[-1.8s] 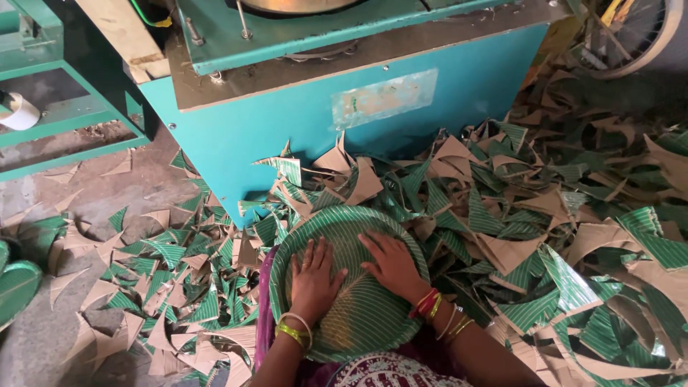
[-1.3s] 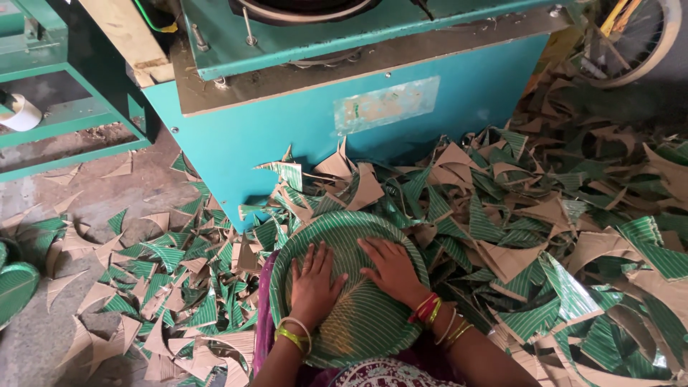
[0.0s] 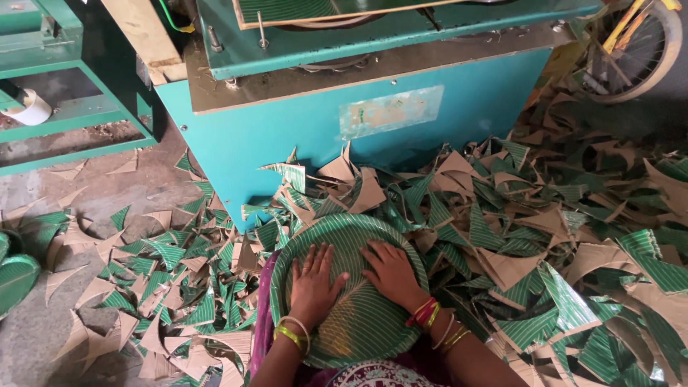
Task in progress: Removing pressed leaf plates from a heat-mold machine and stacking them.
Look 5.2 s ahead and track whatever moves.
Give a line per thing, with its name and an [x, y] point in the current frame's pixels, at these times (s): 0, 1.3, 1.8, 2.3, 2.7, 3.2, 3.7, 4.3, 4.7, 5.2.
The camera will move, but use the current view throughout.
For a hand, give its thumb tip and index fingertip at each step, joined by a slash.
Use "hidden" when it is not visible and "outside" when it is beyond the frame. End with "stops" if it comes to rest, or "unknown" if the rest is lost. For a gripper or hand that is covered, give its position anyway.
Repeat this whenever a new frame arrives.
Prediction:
green leaf-print plate: hidden hidden hidden hidden hidden hidden hidden [317, 15] [333, 30] [330, 195]
green leaf-print plate: hidden hidden hidden hidden hidden hidden hidden [494, 6] [494, 39] [608, 174]
left hand: [346, 274]/[329, 245] [354, 292]/[328, 250] [354, 293]/[328, 251] [354, 293]/[329, 250] [353, 291]/[328, 249] [352, 292]/[328, 250] [333, 283]/[323, 247] [301, 57]/[303, 62] [305, 55]/[276, 72] [261, 207]/[251, 183]
right hand: [363, 272]/[363, 249] [362, 273]/[361, 251] [361, 274]/[360, 251] [361, 273]/[359, 251] [361, 271]/[359, 249] [360, 273]/[358, 250] [368, 268]/[361, 249] [508, 71]/[540, 48] [568, 40]/[601, 33] [592, 160]/[587, 154]

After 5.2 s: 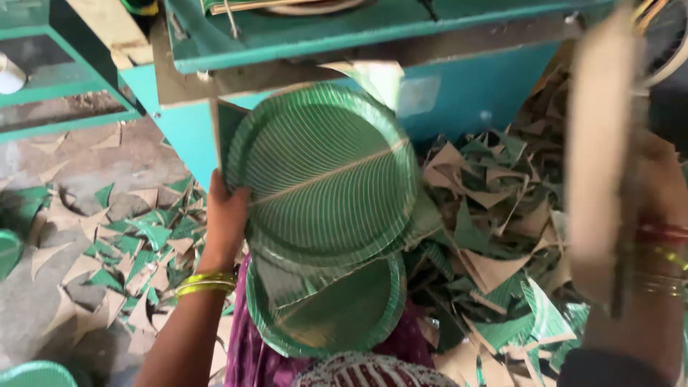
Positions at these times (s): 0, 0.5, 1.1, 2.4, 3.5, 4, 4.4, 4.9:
stack of green leaf plates: [326, 306] [326, 306] [326, 306] [337, 257] [342, 256] [336, 253] stops
green leaf-print plate: [320, 175] [355, 204] hidden hidden hidden hidden hidden hidden
green leaf-print plate: [602, 156] [397, 217] [451, 105] [342, 257] hidden hidden hidden hidden
green leaf-print plate: hidden hidden hidden hidden hidden hidden outside [356, 9]
left hand: [250, 187]/[239, 162] [319, 157]/[326, 152] [306, 152]/[347, 154] [279, 229]/[267, 235] [274, 229]/[269, 233] [246, 207]/[249, 215] [279, 37]/[282, 47] [311, 32]/[277, 34]
right hand: [587, 141]/[583, 135] [456, 165]/[465, 139] [523, 147]/[559, 137] [404, 241]/[417, 222] [347, 276]/[343, 237] [384, 221]/[368, 204] [510, 54]/[514, 44] [567, 18]/[586, 5]

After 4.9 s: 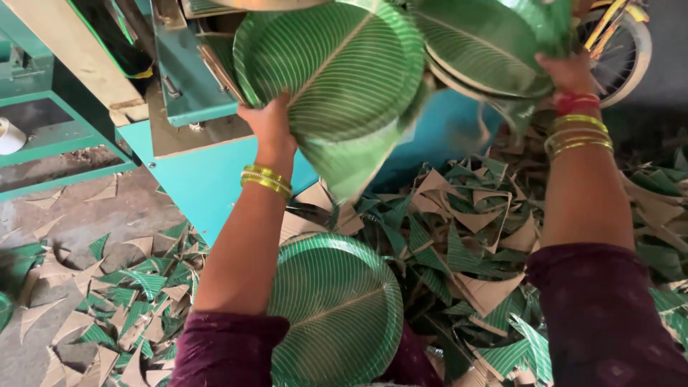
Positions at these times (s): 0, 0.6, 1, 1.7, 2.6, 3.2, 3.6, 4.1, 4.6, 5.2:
stack of green leaf plates: [328, 312] [328, 312] [328, 312] [328, 312] [328, 312] [331, 307] [326, 311] [314, 315] [311, 326] [294, 357]
green leaf-print plate: [328, 65] [332, 205] hidden hidden hidden hidden hidden hidden hidden hidden
green leaf-print plate: [486, 41] [390, 239] [390, 206] [387, 212] [326, 249] [333, 302] hidden hidden hidden hidden
green and brown trim strip: hidden hidden [176, 159] [221, 194] [221, 194] [221, 194] [192, 150] [175, 145] [282, 156] hidden
left hand: [284, 89]/[250, 91] [286, 214]/[263, 179] [231, 134]/[239, 138] [233, 164]/[257, 144] [252, 255]/[248, 236] [273, 291]/[257, 263] [273, 294]/[255, 266] [265, 295]/[249, 267] [263, 316]/[235, 281] [261, 81]/[244, 92]
right hand: [538, 56]/[556, 42] [447, 189]/[458, 163] [459, 180]/[500, 132] [462, 208]/[463, 192] [621, 202]/[609, 200] [366, 212]/[369, 185] [250, 136]/[282, 101] [247, 124]/[252, 114] [479, 119]/[468, 107] [554, 32]/[561, 30]

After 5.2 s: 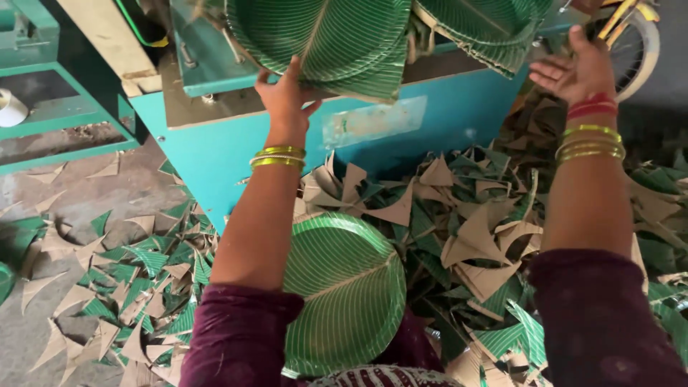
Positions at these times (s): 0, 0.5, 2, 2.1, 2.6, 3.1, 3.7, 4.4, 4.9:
stack of green leaf plates: [333, 293] [333, 293] [333, 293] [333, 293] [333, 293] [333, 293] [336, 276] [339, 280] [343, 283]
green leaf-print plate: [317, 30] [346, 124] hidden hidden hidden hidden hidden hidden hidden
green leaf-print plate: [482, 16] [469, 38] [469, 150] [445, 174] [426, 186] [340, 212] [343, 269] hidden hidden
left hand: [294, 60]/[273, 71] [284, 182]/[273, 169] [307, 171]/[338, 176] [312, 153]/[348, 180] [349, 160]/[337, 147] [265, 225]/[255, 204] [280, 252]/[262, 262] [268, 253]/[260, 263] [276, 266]/[258, 265]
right hand: [582, 29]/[587, 28] [530, 80]/[531, 67] [539, 187]/[548, 167] [527, 191]/[534, 169] [530, 187]/[517, 168] [535, 251]/[525, 238] [413, 249]/[413, 231] [422, 256]/[405, 258] [424, 254]/[403, 260]

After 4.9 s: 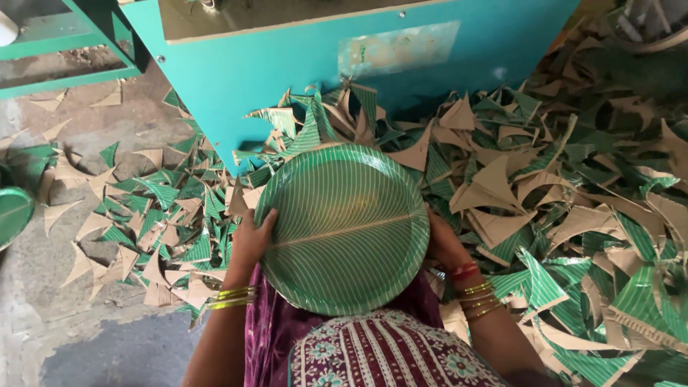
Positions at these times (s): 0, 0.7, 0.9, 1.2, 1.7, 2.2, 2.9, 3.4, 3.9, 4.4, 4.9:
stack of green leaf plates: [342, 229] [313, 186] [333, 178] [340, 208] [346, 219] [346, 212] stops
left hand: [273, 212]/[254, 211] [279, 188]/[283, 176] [275, 183]/[281, 176] [270, 196]/[260, 188] [267, 199]/[262, 188] [310, 200]/[278, 173] [311, 200]/[278, 172] [311, 200]/[284, 171] [308, 199]/[287, 175] [309, 199]/[290, 185] [309, 61]/[308, 52]
right hand: [425, 203]/[403, 209] [452, 224]/[396, 193] [462, 209]/[418, 172] [441, 203]/[426, 178] [418, 218]/[425, 191] [386, 194]/[396, 164] [381, 196]/[396, 162] [380, 195]/[394, 163] [385, 189]/[393, 162] [405, 178]/[410, 160] [482, 86]/[491, 62]

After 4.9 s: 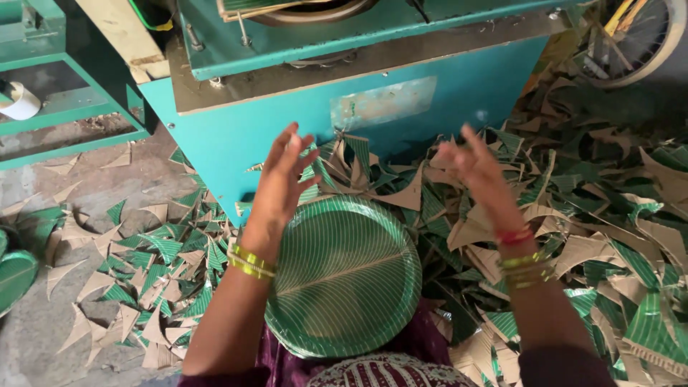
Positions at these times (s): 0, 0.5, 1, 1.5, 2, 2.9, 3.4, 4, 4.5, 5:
stack of green leaf plates: [342, 276] [342, 276] [342, 276] [342, 276] [342, 276] [342, 276] [344, 298] outside outside outside
green leaf-print plate: [296, 5] [325, 28] [308, 187] [356, 184] hidden hidden hidden hidden hidden hidden
green leaf-print plate: hidden [482, 0] [493, 106] [389, 192] [558, 134] [344, 262] [354, 287] hidden hidden hidden
left hand: [293, 141]/[295, 126] [291, 31]/[250, 69] [239, 208]/[223, 180] [299, 166]/[286, 148] [308, 129]/[285, 95] [282, 256]/[275, 240] [288, 275]/[273, 229] outside outside [167, 326]/[176, 311]
right hand: [460, 152]/[467, 126] [556, 10]/outside [539, 110]/[534, 97] [457, 178]/[458, 152] [584, 190]/[608, 175] [480, 240]/[496, 251] [346, 184]/[331, 172] [409, 173]/[397, 173] [411, 185]/[396, 184] [420, 243]/[414, 224]

